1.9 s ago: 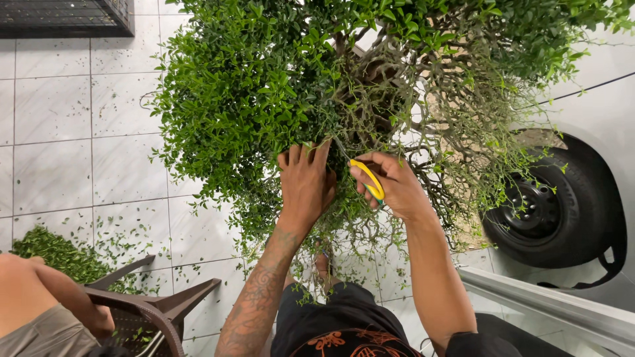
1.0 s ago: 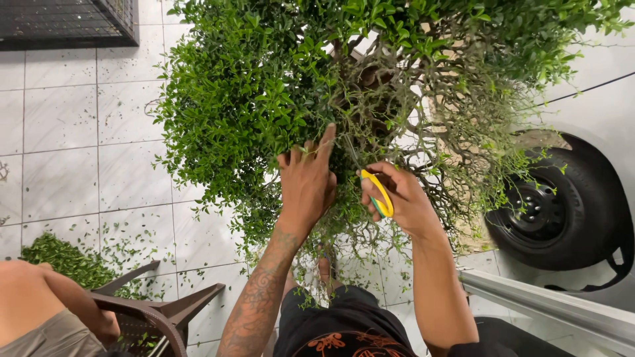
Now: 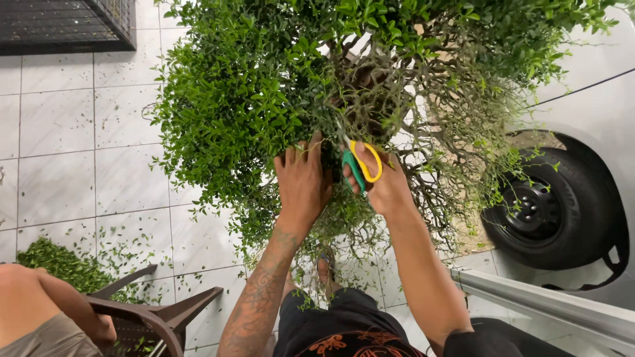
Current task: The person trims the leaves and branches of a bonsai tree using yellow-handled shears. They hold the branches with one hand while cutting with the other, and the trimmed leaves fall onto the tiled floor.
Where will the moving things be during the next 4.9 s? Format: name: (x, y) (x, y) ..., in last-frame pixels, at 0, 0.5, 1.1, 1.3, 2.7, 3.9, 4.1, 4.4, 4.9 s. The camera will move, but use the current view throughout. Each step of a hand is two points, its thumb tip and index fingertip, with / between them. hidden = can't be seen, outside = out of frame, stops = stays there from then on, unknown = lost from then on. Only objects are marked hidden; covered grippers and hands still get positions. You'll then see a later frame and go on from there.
yellow and green handled shears: (355, 155) (351, 166) (334, 156) (343, 150) (340, 157) (340, 152) stops
left hand: (327, 174)/(318, 134) (323, 173)/(324, 122) (324, 169)/(323, 132) stops
right hand: (356, 144)/(345, 163) (341, 167)/(344, 162) (335, 159)/(347, 142) (340, 156)/(350, 141) (342, 168)/(353, 156) (341, 162)/(352, 149) (342, 158)/(351, 148) (342, 160)/(348, 149) (341, 163)/(352, 156)

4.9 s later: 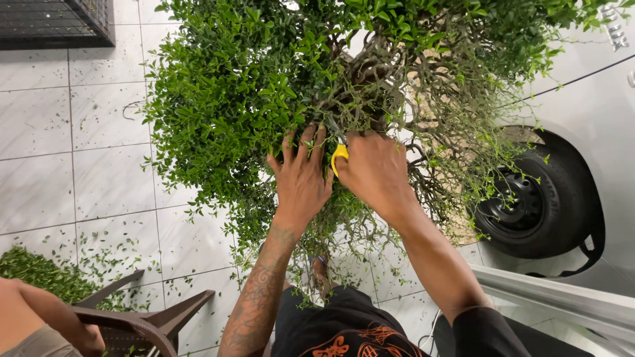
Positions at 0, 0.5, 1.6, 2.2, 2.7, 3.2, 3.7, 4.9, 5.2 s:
yellow and green handled shears: (340, 150) (338, 151) (341, 152) (348, 159) (343, 154) (349, 159) (346, 154) (338, 151) (337, 156)
left hand: (327, 170)/(322, 130) (327, 170)/(322, 131) (327, 172)/(321, 131) (330, 169)/(322, 129) (326, 175)/(317, 121) (325, 169)/(322, 115) (332, 164)/(317, 124) stops

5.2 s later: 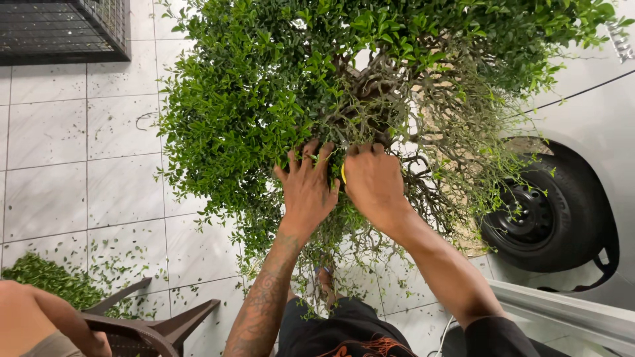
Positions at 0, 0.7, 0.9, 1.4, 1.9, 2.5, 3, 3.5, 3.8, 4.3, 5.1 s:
yellow and green handled shears: (343, 169) (356, 182) (353, 177) (342, 168) (342, 165) (344, 162) (351, 173) (351, 171) (357, 173) (367, 191) (345, 172)
left hand: (337, 180)/(327, 139) (339, 179)/(336, 138) (328, 185)/(336, 136) (326, 186)/(329, 137) (327, 186)/(329, 142) (329, 183)/(328, 143) (330, 185)/(320, 136) (329, 183)/(333, 134) (332, 181)/(332, 150) (332, 179)/(336, 154) (337, 183)/(333, 157)
right hand: (352, 176)/(357, 160) (354, 195)/(357, 178) (349, 183)/(354, 166) (340, 170)/(353, 153) (339, 171)/(348, 156) (346, 170)/(350, 155) (351, 181)/(358, 168) (350, 176)/(356, 166) (355, 183)/(361, 168) (368, 201)/(367, 184) (349, 179)/(353, 159)

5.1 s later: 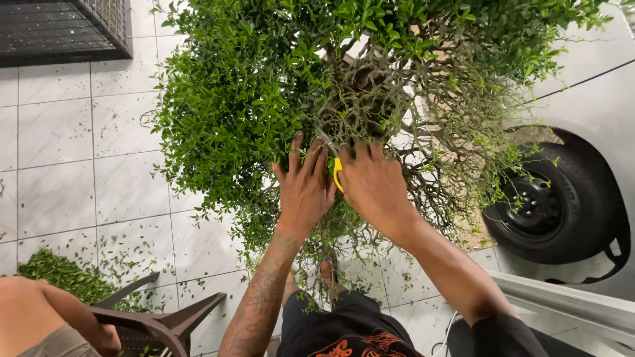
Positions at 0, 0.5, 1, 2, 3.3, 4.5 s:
right hand: (341, 170)/(345, 150) (333, 174)/(340, 161) (343, 176)/(350, 153) (349, 174)/(355, 160) (330, 173)/(337, 164) (325, 149)/(325, 158)

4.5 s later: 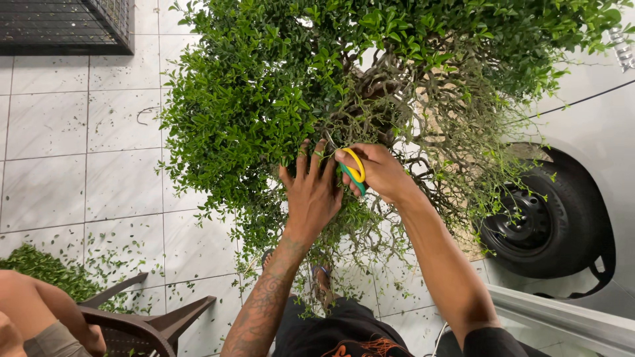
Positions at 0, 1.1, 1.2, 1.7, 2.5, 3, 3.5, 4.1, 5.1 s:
yellow and green handled shears: (347, 165) (360, 171) (358, 172) (358, 169) (365, 173) (358, 175) (355, 170) (358, 173) (347, 175)
left hand: (339, 185)/(334, 161) (337, 180)/(337, 156) (337, 180)/(336, 157) (335, 180)/(334, 155) (335, 180)/(336, 155) (336, 181)/(337, 155) (336, 181)/(336, 156) (335, 181)/(336, 156) (336, 178)/(338, 142)
right hand: (338, 155)/(336, 164) (353, 162)/(348, 174) (350, 164)/(347, 174) (350, 162)/(345, 169) (360, 167)/(351, 174) (352, 167)/(348, 181) (348, 163)/(344, 171) (355, 168)/(346, 174) (346, 186)/(358, 168)

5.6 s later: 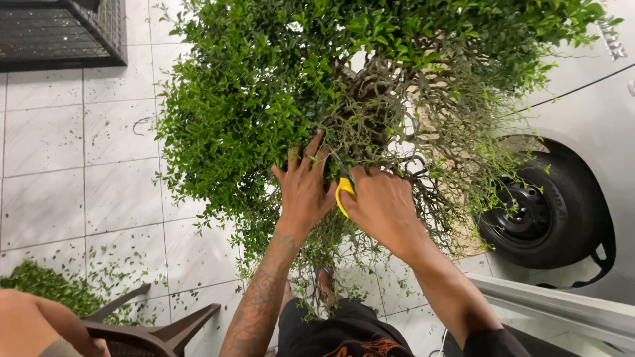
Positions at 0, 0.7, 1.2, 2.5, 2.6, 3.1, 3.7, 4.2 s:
yellow and green handled shears: (344, 184) (336, 171) (331, 164) (337, 175) (337, 175) (337, 170) (338, 168) (334, 166)
left hand: (329, 180)/(328, 147) (325, 186)/(329, 149) (325, 182)/(328, 146) (320, 150)/(318, 142) stops
right hand: (343, 193)/(354, 180) (334, 180)/(346, 163) (332, 173)/(341, 157) (336, 180)/(347, 162) (337, 178)/(347, 161) (335, 177)/(341, 157) stops

